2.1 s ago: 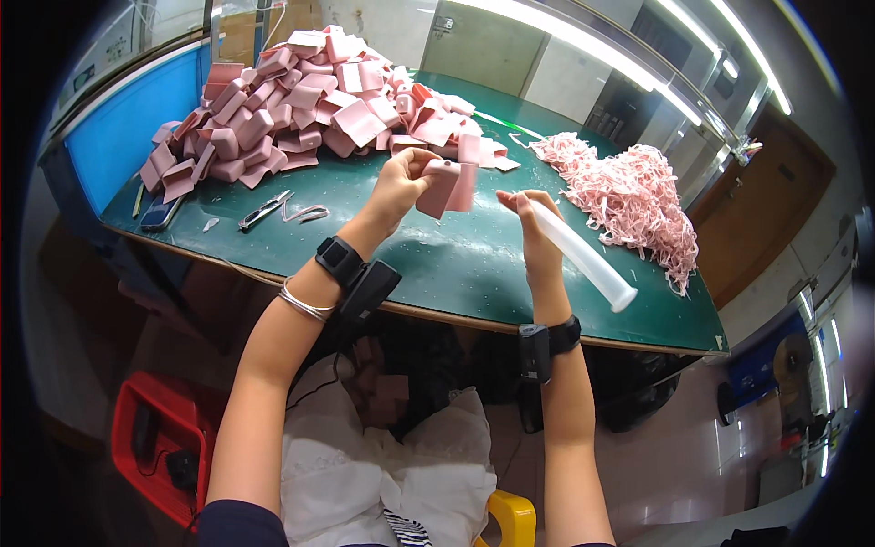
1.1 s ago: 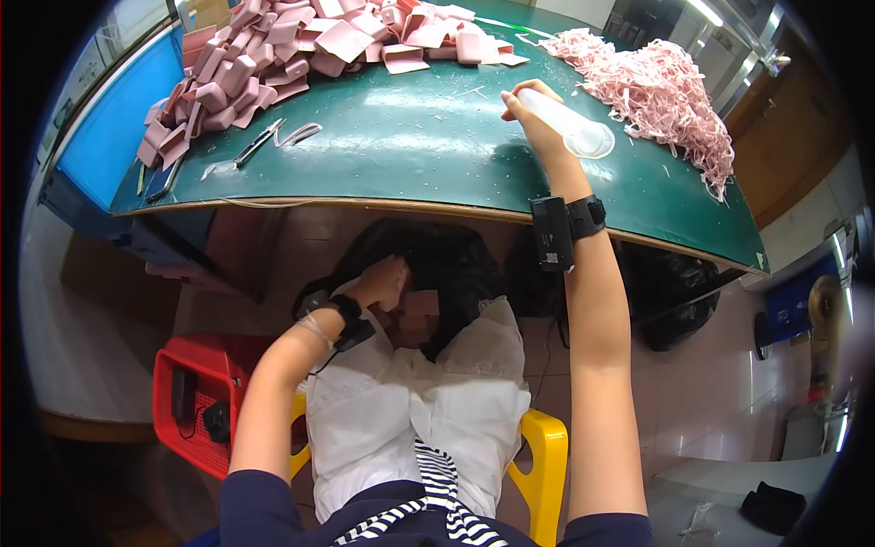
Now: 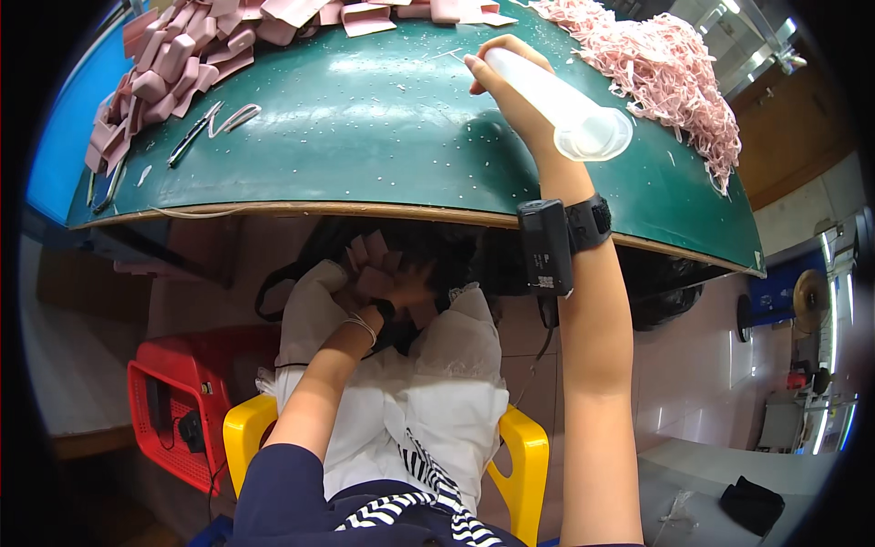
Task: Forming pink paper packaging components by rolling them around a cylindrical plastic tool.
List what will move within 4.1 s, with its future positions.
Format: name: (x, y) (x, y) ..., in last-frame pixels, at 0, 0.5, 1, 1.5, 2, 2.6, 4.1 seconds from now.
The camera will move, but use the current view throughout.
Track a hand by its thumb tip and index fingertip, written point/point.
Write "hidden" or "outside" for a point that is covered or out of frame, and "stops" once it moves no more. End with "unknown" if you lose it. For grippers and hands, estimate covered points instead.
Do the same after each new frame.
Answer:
translucent plastic syringe-like tool: (552, 101) (550, 98) (584, 112) (568, 101) (555, 108) (530, 109) (633, 97)
pink sleeve with flap: (366, 19) (366, 19) (366, 19) (366, 19) (366, 19) (385, 14) (459, 75)
left hand: (434, 287)/(439, 269) (424, 295)/(429, 287) (483, 297)/(489, 265) (526, 328)/(524, 317) (417, 193)/(434, 193) (365, 36)/(374, 26) (463, 54)/(465, 64)
right hand: (473, 61)/(485, 64) (471, 61)/(481, 65) (488, 70)/(497, 71) (484, 68)/(491, 69) (488, 66)/(499, 68) (485, 60)/(496, 64) (537, 46)/(511, 53)

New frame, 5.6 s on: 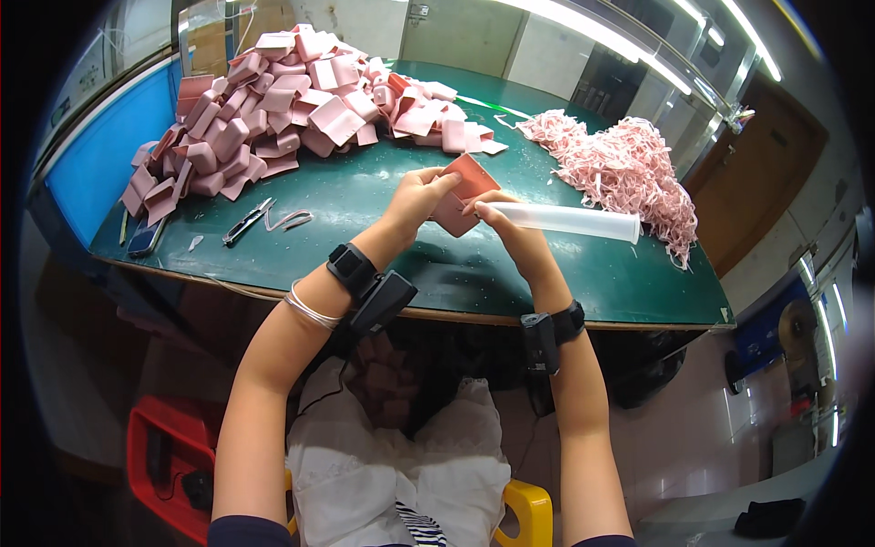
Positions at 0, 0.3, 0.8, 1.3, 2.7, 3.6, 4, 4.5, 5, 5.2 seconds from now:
translucent plastic syringe-like tool: (563, 220) (562, 223) (560, 228) (569, 230) (556, 249) (543, 208) (564, 195) (568, 203) (545, 207) (556, 208)
pink sleeve with flap: (463, 193) (464, 194) (465, 194) (470, 187) (467, 231) (449, 337) (408, 363) hidden hidden hidden
pink sleeve with flap: (336, 120) (336, 120) (336, 120) (336, 120) (336, 120) (336, 120) (336, 120) (336, 120) (328, 111) (379, 133)
left hand: (460, 173)/(465, 177) (462, 172)/(469, 180) (469, 176)/(474, 184) (465, 174)/(461, 173) (478, 205)/(471, 197) (429, 307)/(431, 292) (401, 364)/(401, 346) (386, 310)/(390, 315) (328, 148)/(336, 129) (374, 133)/(376, 112)

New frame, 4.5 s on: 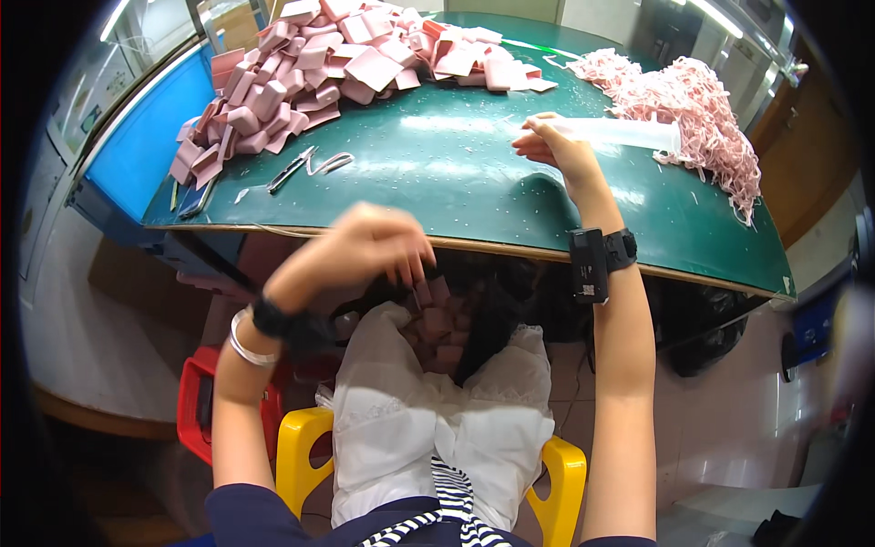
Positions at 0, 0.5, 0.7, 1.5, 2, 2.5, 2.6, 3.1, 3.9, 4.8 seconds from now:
translucent plastic syringe-like tool: (610, 133) (587, 138) (598, 138) (623, 133) (615, 144) (592, 143) (595, 142) (598, 148) (623, 150) (601, 173)
pink sleeve with flap: (372, 68) (355, 62) (405, 73) (499, 151) (493, 146) (478, 135) (480, 135) (489, 137) (485, 113) (499, 159)
left hand: (417, 245)/(423, 250) (361, 98)/(367, 79) (402, 77)/(401, 56) (504, 131)/(497, 110) (499, 122)/(492, 124) (479, 110)/(472, 116) (481, 110)/(473, 116) (486, 116)/(480, 121) (486, 101)/(478, 95) (513, 132)/(499, 120)
right hand: (533, 120)/(524, 128) (515, 123)/(512, 129) (521, 116)/(514, 123) (543, 114)/(528, 124) (526, 121)/(519, 130) (502, 149)/(495, 158) (503, 148)/(497, 156) (507, 145)/(505, 152) (553, 110)/(531, 116) (522, 126)/(517, 126)

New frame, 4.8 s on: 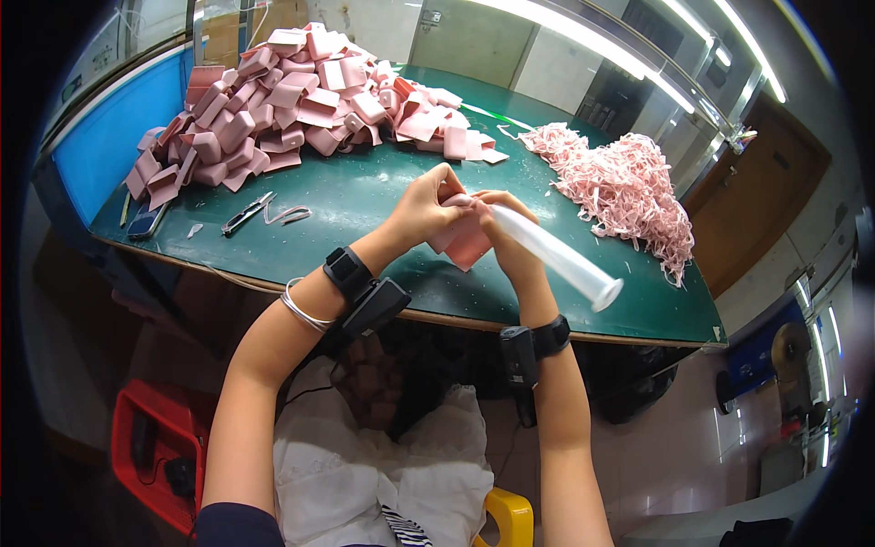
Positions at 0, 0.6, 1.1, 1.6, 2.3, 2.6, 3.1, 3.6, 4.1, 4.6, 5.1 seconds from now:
translucent plastic syringe-like tool: (552, 252) (558, 233) (590, 237) (561, 227) (557, 229) (541, 240) (579, 233) (569, 217) (569, 220) (570, 231) (535, 240)
pink sleeve with flap: (463, 235) (463, 223) (396, 326) (387, 372) hidden hidden hidden hidden hidden hidden hidden
pink sleeve with flap: (459, 144) (459, 144) (459, 144) (459, 144) (459, 144) (459, 144) (483, 183) (451, 224) (449, 228) (451, 219) (440, 201)
left hand: (474, 206)/(462, 194) (458, 192)/(455, 183) (395, 307)/(387, 284) (395, 360)/(394, 355) (475, 316)/(466, 334) (449, 175)/(468, 161) (454, 212)/(481, 177) (455, 212)/(455, 201) (456, 208)/(459, 214) (448, 205)/(455, 207) (436, 179)/(442, 185)
right hand: (486, 204)/(480, 203) (494, 195)/(480, 194) (535, 186)/(514, 183) (491, 193)/(485, 198) (502, 192)/(501, 197) (503, 195)/(506, 197) (521, 185)/(511, 184) (496, 197)/(480, 197) (498, 196)/(483, 198) (496, 194)/(482, 195) (453, 222)/(444, 222)

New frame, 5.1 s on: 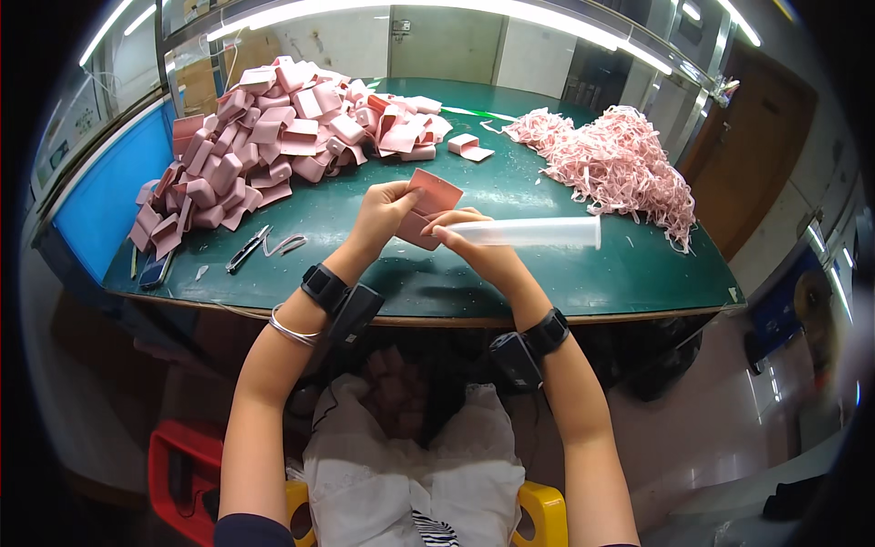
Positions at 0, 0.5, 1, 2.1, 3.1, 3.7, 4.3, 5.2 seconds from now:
translucent plastic syringe-like tool: (528, 232) (533, 221) (525, 228) (571, 232) (539, 206) (519, 221) (550, 197) (532, 204)
pink sleeve with flap: (429, 209) (434, 212) (439, 215) (428, 183) (436, 224) (436, 228) (421, 215) (392, 374)
left hand: (423, 188)/(431, 194) (428, 188)/(437, 197) (434, 192)/(441, 199) (420, 182)/(416, 176) (442, 200)/(435, 204) (439, 207)/(436, 208) (427, 193)/(427, 196) (400, 364)/(395, 359)
right hand: (443, 228)/(436, 230) (451, 217)/(443, 222) (446, 228)/(442, 228) (503, 191)/(481, 193) (455, 184)/(443, 190) (443, 202)/(437, 196) (476, 174)/(463, 169) (471, 187)/(483, 179)

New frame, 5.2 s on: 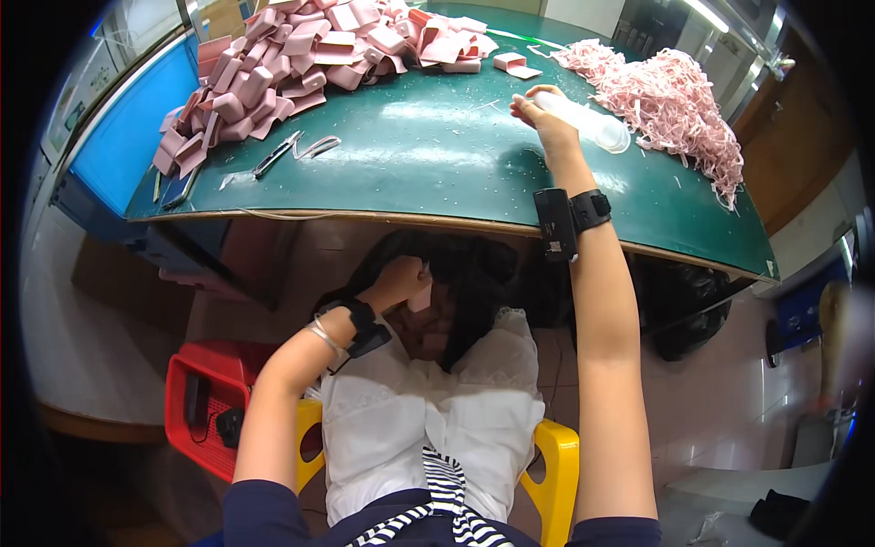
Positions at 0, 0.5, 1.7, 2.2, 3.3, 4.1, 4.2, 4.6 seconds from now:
translucent plastic syringe-like tool: (581, 122) (561, 124) (588, 109) (588, 112) (559, 110) (558, 134) (571, 132) (593, 119)
pink sleeve with flap: hidden hidden (468, 132) (470, 133) (455, 123) (481, 110) (482, 109) (467, 89)
left hand: (430, 280)/(426, 275) (461, 320)/(466, 319) (470, 104)/(462, 94) (469, 101)/(463, 99) (446, 91)/(436, 98) (480, 96)/(472, 94) (475, 91)/(472, 93) (450, 81)/(456, 86)
right hand: (518, 97)/(530, 92) (513, 101)/(526, 95) (509, 88)/(509, 96) (504, 98)/(508, 103) (472, 131)/(480, 133) (492, 114)/(502, 113) (494, 105)/(504, 107) (510, 89)/(512, 95)

